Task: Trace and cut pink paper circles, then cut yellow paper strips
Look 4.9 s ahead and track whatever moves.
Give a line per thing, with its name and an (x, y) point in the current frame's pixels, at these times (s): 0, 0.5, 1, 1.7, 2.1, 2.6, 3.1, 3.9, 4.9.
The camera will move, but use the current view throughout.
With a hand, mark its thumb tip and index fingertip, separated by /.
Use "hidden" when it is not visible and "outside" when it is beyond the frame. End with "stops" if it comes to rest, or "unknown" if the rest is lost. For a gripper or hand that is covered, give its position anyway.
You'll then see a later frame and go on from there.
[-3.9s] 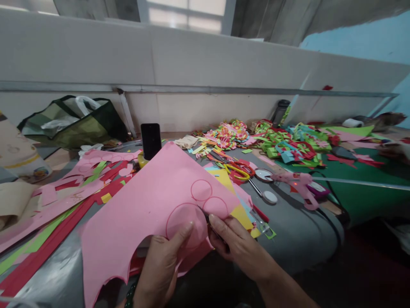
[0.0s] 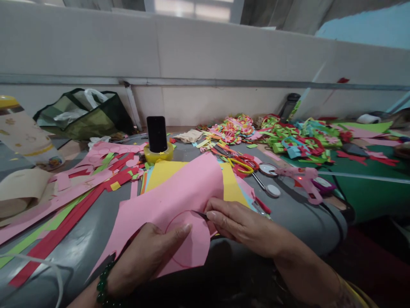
large pink paper sheet: (170, 201) (176, 200) (180, 199) (184, 197) (184, 197) (186, 196) (188, 197) hidden (169, 190)
small thread snips: (203, 216) (201, 219) (200, 223) (196, 228) (193, 228) (190, 230) (188, 205) (171, 208) (170, 205)
large pink paper circle: hidden hidden hidden hidden hidden hidden (179, 227) hidden (158, 237)
left hand: (192, 226)/(166, 256) (191, 233)/(180, 251) unknown
right hand: (207, 212)/(212, 227) (205, 217)/(215, 230) (204, 221)/(213, 236) (201, 227)/(205, 239) (197, 227)/(202, 239) (194, 229)/(199, 240) (191, 202)/(200, 216) (174, 208)/(184, 220) (174, 204)/(179, 213)

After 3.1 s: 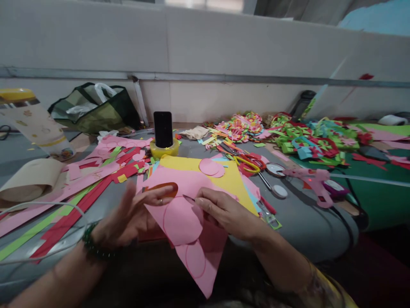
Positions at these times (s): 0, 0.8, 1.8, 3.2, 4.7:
large pink paper sheet: (192, 192) hidden (173, 184) (196, 187) (204, 185)
small thread snips: (192, 200) (175, 202) (174, 199) (253, 206) (193, 204)
large pink paper circle: (183, 221) hidden (162, 229) (134, 219) (171, 215)
right hand: (195, 198)/(203, 212) (178, 202)/(187, 215) (178, 199)/(182, 207) (259, 210)/(247, 196) (194, 203)/(184, 199)

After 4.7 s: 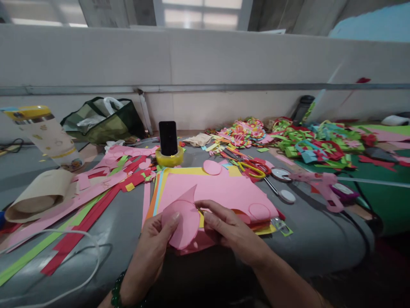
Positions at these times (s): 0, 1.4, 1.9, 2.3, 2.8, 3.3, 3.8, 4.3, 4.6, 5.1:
small thread snips: (202, 211) (199, 218) (199, 219) (199, 221) (199, 223) (196, 222) (193, 223) (204, 223) (190, 223) (210, 214)
large pink paper circle: (181, 223) (180, 232) (181, 238) (183, 241) (185, 246) (184, 247) (185, 255) (177, 234) (178, 251) (174, 254)
left hand: (184, 215)/(187, 225) (186, 218)/(191, 216) (189, 222)/(194, 224) (189, 224)/(194, 232) (194, 230)/(196, 239) (196, 231)/(190, 249) (198, 238)/(193, 255) (187, 219)/(188, 224) (189, 231)/(194, 236) (184, 228)/(188, 233)
right hand: (203, 211)/(192, 207) (199, 217)/(188, 213) (197, 221)/(191, 220) (198, 222)/(188, 222) (199, 224)/(186, 220) (198, 224)/(186, 221) (199, 221)/(187, 219) (193, 229)/(189, 205) (197, 222)/(190, 228) (202, 224)/(200, 210)

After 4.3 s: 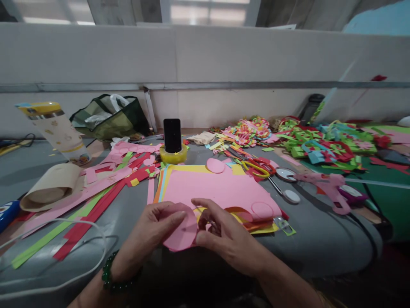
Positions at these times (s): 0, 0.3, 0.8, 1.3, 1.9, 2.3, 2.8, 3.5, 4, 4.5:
small thread snips: (206, 218) (193, 218) (213, 210) (270, 193) (272, 198) (264, 204) (264, 208) (266, 207) (263, 205) (294, 185)
large pink paper circle: (180, 228) (181, 244) (177, 246) (186, 175) (206, 155) (219, 167) (221, 176) (223, 180) (217, 167) (209, 158)
small pink paper circles: (216, 165) (216, 165) (216, 165) (216, 165) (216, 165) (228, 168) (232, 177) (235, 179) (226, 166) hidden
left hand: (190, 214)/(190, 219) (192, 225)/(196, 231) (187, 222)/(191, 228) (193, 168)/(187, 174) (211, 151)/(208, 150) (225, 163)/(222, 162) (229, 170)/(225, 168) (229, 185)/(223, 168) (222, 162)/(219, 160) (228, 171)/(221, 153)
right hand: (195, 224)/(192, 201) (200, 217)/(193, 223) (205, 219)/(203, 206) (257, 204)/(259, 186) (256, 202)/(254, 187) (253, 208)/(248, 192) (252, 212)/(248, 197) (252, 211)/(248, 197) (253, 210)/(248, 196) (275, 187)/(269, 171)

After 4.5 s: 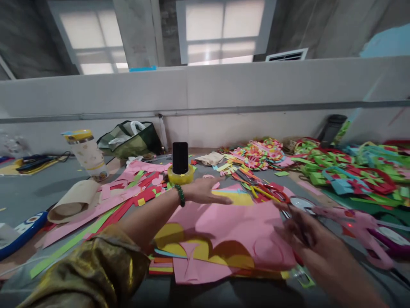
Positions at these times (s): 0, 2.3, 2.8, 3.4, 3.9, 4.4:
small thread snips: (296, 222) (248, 207) (257, 211) (261, 220) (265, 228) (287, 238)
yellow paper sheet: (231, 252) hidden hidden (233, 163) (206, 222) (203, 222)
light blue paper sheet: hidden hidden hidden (267, 190) (203, 261) (200, 246)
right hand: (273, 222)/(269, 203) (243, 218)/(239, 215) (247, 210)/(248, 214) (285, 194)/(260, 208) (255, 230)/(254, 214) (296, 239)/(293, 240)

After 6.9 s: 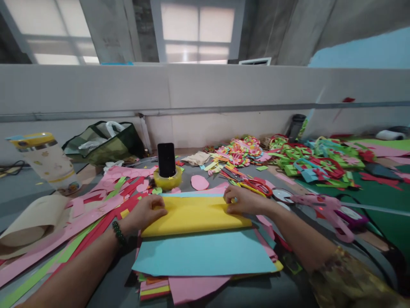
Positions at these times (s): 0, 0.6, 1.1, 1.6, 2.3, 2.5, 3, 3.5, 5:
yellow paper sheet: (194, 215) (199, 207) (200, 202) (200, 202) (198, 211) (198, 211) (198, 212) (200, 210) (189, 211)
left hand: (166, 209)/(164, 209) (165, 198)/(161, 203) (162, 194)/(158, 199) (163, 195)/(156, 202) (162, 202)/(161, 200) (162, 202)/(158, 204) (161, 205)/(164, 201) (160, 205)/(161, 206) (156, 201)/(152, 205)
right hand: (228, 209)/(229, 208) (227, 193)/(226, 184) (228, 186)/(230, 185) unknown

